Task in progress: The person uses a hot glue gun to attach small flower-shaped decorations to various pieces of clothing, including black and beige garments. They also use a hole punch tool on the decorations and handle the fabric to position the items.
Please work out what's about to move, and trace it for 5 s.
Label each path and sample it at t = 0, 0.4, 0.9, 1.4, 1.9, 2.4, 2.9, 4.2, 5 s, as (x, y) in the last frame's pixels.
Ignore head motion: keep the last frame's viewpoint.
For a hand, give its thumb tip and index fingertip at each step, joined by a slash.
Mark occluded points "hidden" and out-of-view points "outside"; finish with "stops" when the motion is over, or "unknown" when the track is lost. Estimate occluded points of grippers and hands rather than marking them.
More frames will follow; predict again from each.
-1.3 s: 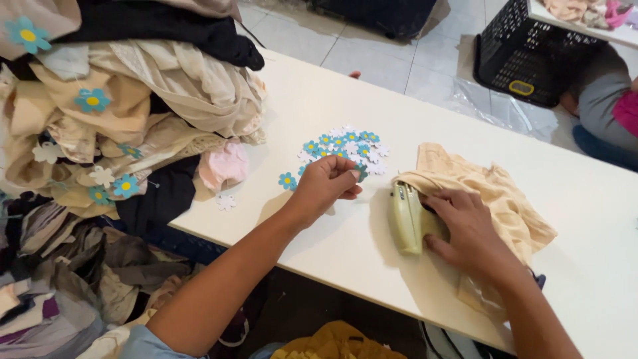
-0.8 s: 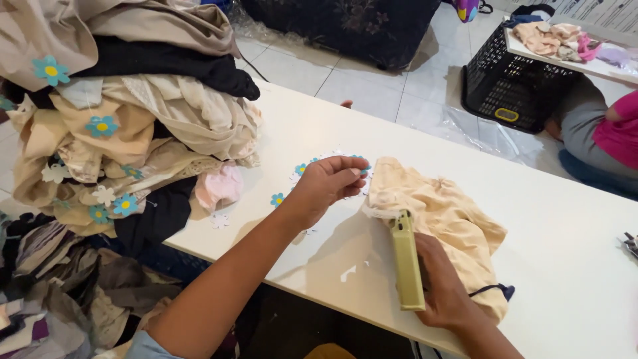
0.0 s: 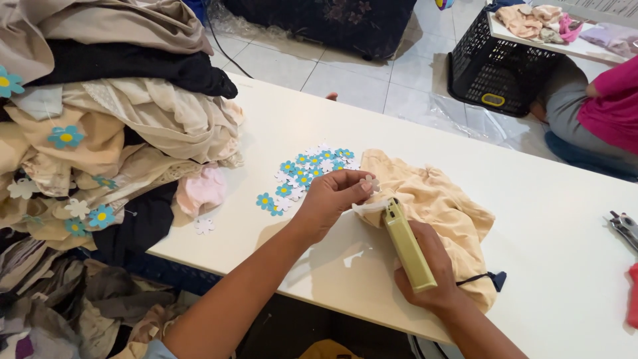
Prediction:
olive green tagging gun: (409, 247) (420, 242) (421, 245) (421, 245) (419, 244) (420, 244) (422, 243) (428, 248) (431, 240)
left hand: (371, 188)/(373, 179) (369, 190)/(370, 186) (373, 192)/(371, 192) (374, 192)/(372, 192) (372, 192)/(376, 190) (372, 192)/(375, 191) (373, 196)/(374, 186) (385, 212)/(390, 198) (382, 204)/(386, 188)
right hand: (402, 257)/(405, 221) (408, 254)/(407, 223) (406, 259)/(409, 221) (406, 257)/(400, 222) (407, 260)/(410, 224) (408, 260)/(412, 223) (407, 258)/(400, 225) (402, 251)/(402, 247) (409, 244)/(397, 234)

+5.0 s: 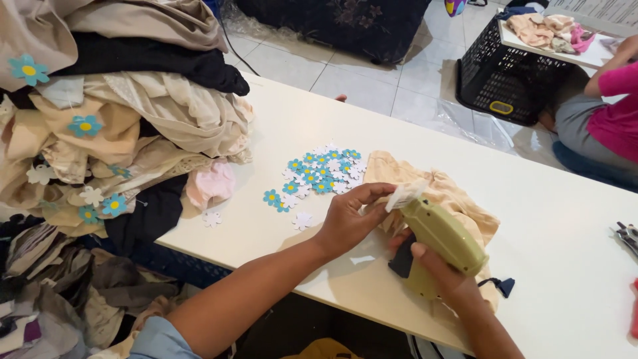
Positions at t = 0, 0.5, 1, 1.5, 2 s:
olive green tagging gun: (437, 242) (436, 240) (435, 238) (460, 249) (561, 240)
beige garment: (446, 211) (443, 211) (442, 209) (430, 206) (430, 226)
left hand: (388, 205)/(393, 189) (388, 209)/(395, 195) (387, 208)/(391, 189) (391, 206)/(394, 200) (374, 197)/(372, 181)
right hand: (415, 245)/(402, 235) (422, 240)/(399, 240) (414, 240)/(401, 239) (452, 252)/(426, 256) (525, 241)/(543, 235)

